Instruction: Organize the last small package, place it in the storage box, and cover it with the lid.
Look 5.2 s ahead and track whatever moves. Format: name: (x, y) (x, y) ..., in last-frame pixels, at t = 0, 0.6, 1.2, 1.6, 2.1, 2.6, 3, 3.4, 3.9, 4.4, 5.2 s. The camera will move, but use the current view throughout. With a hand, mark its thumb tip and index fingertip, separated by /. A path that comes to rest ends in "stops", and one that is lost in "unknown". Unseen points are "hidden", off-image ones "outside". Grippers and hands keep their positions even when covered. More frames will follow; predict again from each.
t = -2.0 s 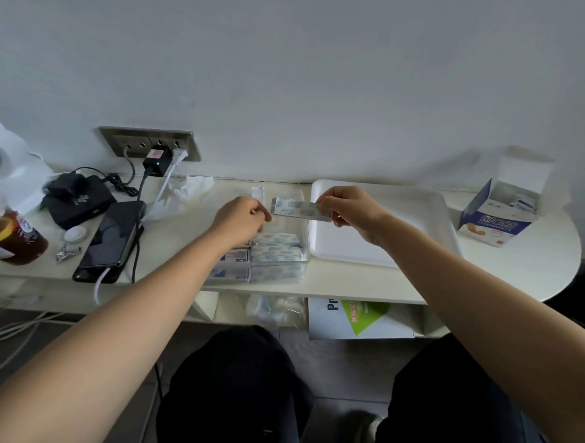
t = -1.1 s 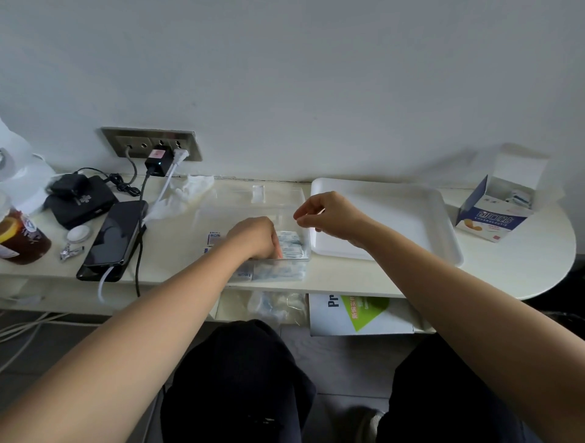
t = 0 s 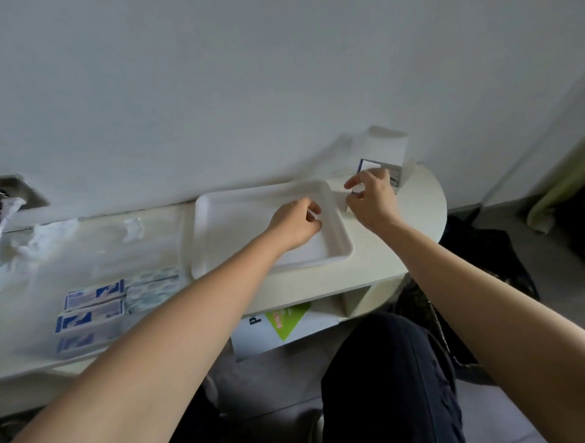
blue and white cardboard box: (381, 172) (364, 160) (263, 185) (252, 186) (228, 156) (231, 170) (269, 190) (282, 203) (322, 188) (379, 185) (373, 184)
left hand: (319, 221)/(318, 212) (324, 216)/(310, 180) (269, 214)/(236, 183) (260, 194)/(227, 157) (233, 154)/(190, 131) (203, 168)/(223, 180) (233, 215)/(237, 211) (283, 233)/(277, 204) (308, 204)/(286, 170) (276, 238)/(267, 211) (258, 240)/(269, 207)
right hand: (354, 198)/(350, 186) (356, 183)/(356, 178) (285, 193)/(292, 193) (285, 198)/(280, 199) (288, 211)/(285, 201) (300, 190)/(298, 187) (286, 200)/(284, 204) (314, 177)/(304, 182) (330, 197)/(345, 172) (360, 213)/(381, 200) (305, 235)/(282, 228)

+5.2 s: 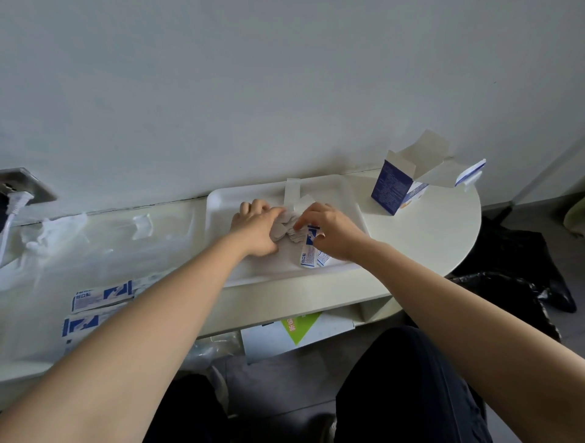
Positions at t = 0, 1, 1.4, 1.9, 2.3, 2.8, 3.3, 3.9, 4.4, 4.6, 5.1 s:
thin stack of blue and white bandages: (281, 227) (273, 205) (275, 227) (274, 233) (272, 229) (271, 228) (273, 227) (268, 243) (279, 247) (279, 242) (169, 237)
left hand: (271, 241)/(283, 205) (259, 210)/(263, 213) (269, 243)/(276, 238) (274, 237)/(284, 234) (269, 232)/(275, 229) (268, 235)/(265, 230) (265, 230)/(277, 220) (265, 243)/(266, 236) (262, 249)/(269, 238) (259, 241)/(268, 235) (146, 230)/(154, 235)
right hand: (321, 237)/(297, 229) (299, 230)/(299, 204) (279, 230)/(285, 233) (279, 229)/(284, 232) (275, 226)/(273, 228) (282, 224)/(279, 227) (276, 227)/(272, 236) (276, 246)/(280, 243) (294, 250)/(289, 245) (291, 243)/(289, 238) (186, 229)/(185, 228)

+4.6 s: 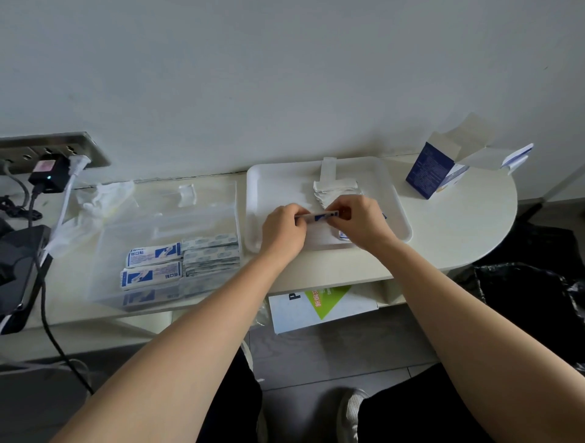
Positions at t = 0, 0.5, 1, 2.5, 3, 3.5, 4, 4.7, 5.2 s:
thin stack of blue and white bandages: (316, 217) (222, 201) (156, 247) (154, 252) stops
thick stack of blue and white bandages: (335, 192) (335, 192) (335, 192) (335, 192) (335, 192) (352, 197) (350, 174) (334, 219) (326, 212)
left hand: (298, 214)/(306, 210) (205, 192)/(211, 197) (113, 237)/(102, 225) (252, 197)/(260, 202) (335, 224)/(339, 176) (342, 207)/(346, 183) (334, 177)/(335, 174) (336, 217)/(341, 215) (320, 215)/(334, 206)
right hand: (329, 218)/(327, 214) (240, 194)/(238, 193) (171, 238)/(168, 240) (333, 210)/(322, 205) (367, 219)/(358, 221) (364, 221)/(363, 208) (365, 224)/(366, 216) (338, 205)/(338, 213) (327, 205)/(332, 208)

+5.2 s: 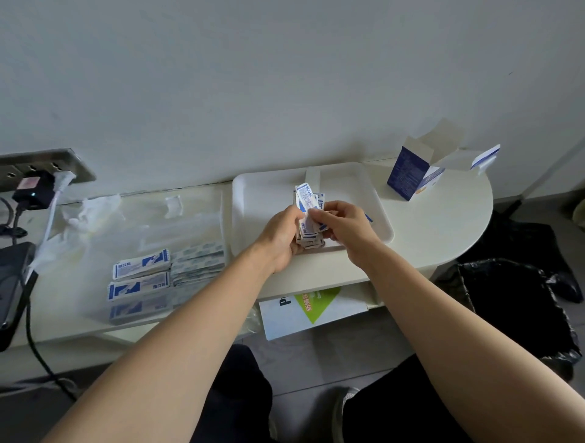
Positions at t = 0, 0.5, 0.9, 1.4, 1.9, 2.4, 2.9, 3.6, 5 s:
thick stack of blue and white bandages: (308, 217) (300, 209) (296, 206) (304, 211) (300, 209) (299, 210) (301, 199) (308, 224) (314, 225)
left hand: (303, 220)/(318, 211) (303, 213)/(299, 207) (305, 214)/(293, 203) (301, 216)/(312, 204) (309, 212)/(300, 200) (299, 211)/(302, 200) (300, 202)/(282, 189) (291, 229)/(294, 209) (301, 217)/(296, 201)
right hand: (310, 210)/(315, 213) (307, 208)/(305, 216) (311, 209)/(309, 203) (312, 209)/(304, 215) (309, 211)/(297, 208) (302, 216)/(291, 211) (309, 207)/(319, 209) (317, 229)/(316, 218) (317, 229)/(312, 222)

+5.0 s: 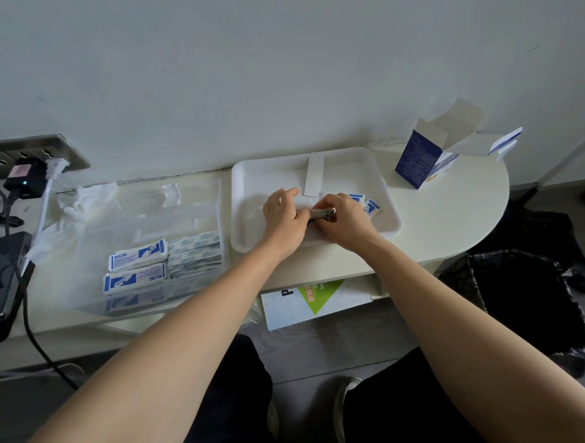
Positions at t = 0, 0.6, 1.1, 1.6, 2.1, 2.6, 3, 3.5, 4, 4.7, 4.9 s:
thick stack of blue and white bandages: (317, 215) (312, 216) (310, 214) (308, 199) (222, 186) (122, 238) (131, 268) (125, 282) (116, 283) (121, 271) (125, 256)
left hand: (303, 207)/(298, 190) (299, 220)/(302, 202) (289, 219)/(289, 201) (296, 202)/(289, 192) (222, 184)/(217, 176) (124, 230)/(123, 223) (74, 235)/(79, 230) (82, 239)/(93, 238) (90, 244)/(104, 239) (87, 248)/(95, 243) (75, 238)/(80, 238)
right hand: (320, 219)/(314, 212) (317, 209)/(314, 209) (313, 219)/(314, 213) (320, 201)/(314, 199) (243, 192)/(243, 196) (151, 231)/(137, 227) (152, 267)/(142, 259) (148, 279)/(143, 276) (139, 278)/(146, 274) (144, 261)/(144, 263) (149, 244)/(147, 247)

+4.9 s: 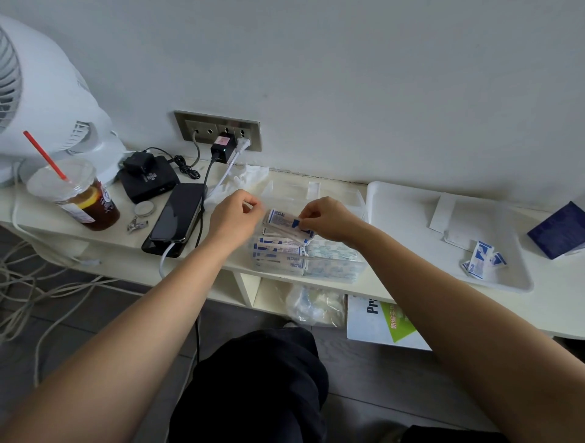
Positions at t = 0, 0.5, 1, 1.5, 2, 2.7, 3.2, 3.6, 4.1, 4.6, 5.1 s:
thick stack of blue and white bandages: (288, 226) (276, 235) (274, 237) (289, 237) stops
single white-backed bandage: (442, 213) (442, 213) (442, 213) (442, 213) (442, 213) (442, 213) (442, 213) (442, 213) (454, 211) (421, 242) (420, 244)
single white-backed bandage: (459, 239) (459, 239) (459, 239) (459, 239) (459, 239) (459, 239) (459, 239) (459, 239) (459, 242) (439, 245) (443, 243)
left hand: (262, 200)/(259, 202) (259, 210)/(256, 199) (260, 212)/(256, 201) (267, 220)/(281, 222) (278, 233)/(281, 227) (289, 221)/(284, 218) (428, 226)/(436, 224) (440, 220)/(425, 211) (436, 214)/(438, 213) (408, 230)/(413, 225) (409, 234)/(409, 225)
right hand: (304, 223)/(300, 225) (291, 237)/(285, 231) (276, 248)/(274, 234) (296, 243)/(295, 234) (295, 249)/(304, 237) (309, 230)/(308, 227) (460, 240)/(453, 238) (480, 263)/(468, 255) (475, 251)/(475, 248) (452, 246)/(457, 234) (457, 245)/(459, 237)

